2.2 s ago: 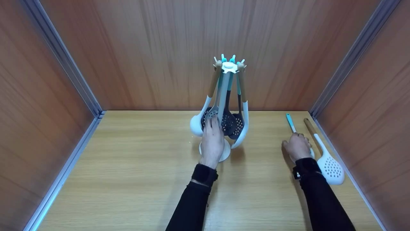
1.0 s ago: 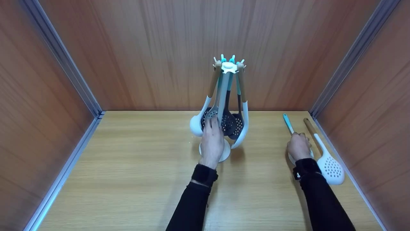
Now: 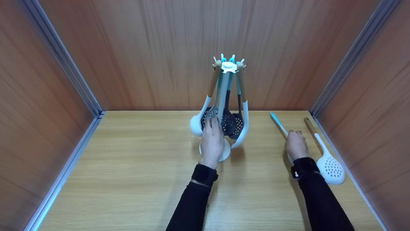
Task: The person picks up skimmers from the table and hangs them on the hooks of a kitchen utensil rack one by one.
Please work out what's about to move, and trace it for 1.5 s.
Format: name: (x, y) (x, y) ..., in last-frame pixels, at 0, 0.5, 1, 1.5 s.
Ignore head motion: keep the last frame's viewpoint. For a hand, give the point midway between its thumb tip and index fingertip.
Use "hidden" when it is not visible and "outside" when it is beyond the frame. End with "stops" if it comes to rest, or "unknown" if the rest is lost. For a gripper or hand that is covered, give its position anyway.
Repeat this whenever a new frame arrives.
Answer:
white skimmer with turquoise handle: (288, 137) (285, 132) (282, 127) (280, 121)
right hand: (288, 139) (282, 134) (280, 127) (277, 121)

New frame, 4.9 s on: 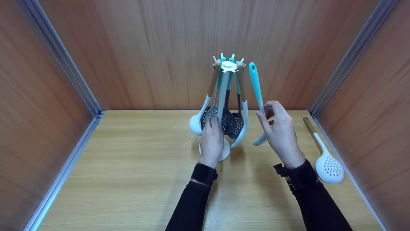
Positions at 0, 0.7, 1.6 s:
white skimmer with turquoise handle: (263, 112) (256, 113) (253, 114)
right hand: (258, 110) (252, 111) (250, 114)

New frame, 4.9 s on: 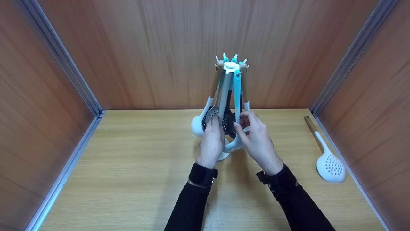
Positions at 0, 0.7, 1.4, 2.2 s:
right hand: (234, 121) (249, 116) (269, 115) (286, 121)

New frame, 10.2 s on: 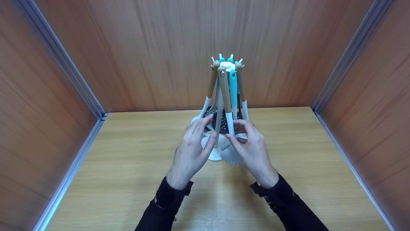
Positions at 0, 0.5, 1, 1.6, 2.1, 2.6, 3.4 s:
white skimmer with wooden handle: (230, 121) (229, 121) (225, 120) (222, 119) (222, 118) (218, 118) (212, 116)
left hand: (212, 125) (212, 126) (210, 127) (210, 127) (219, 130) (214, 131) (206, 128)
right hand: (227, 129) (225, 129) (223, 129) (228, 128) (235, 128) (243, 128) (259, 131)

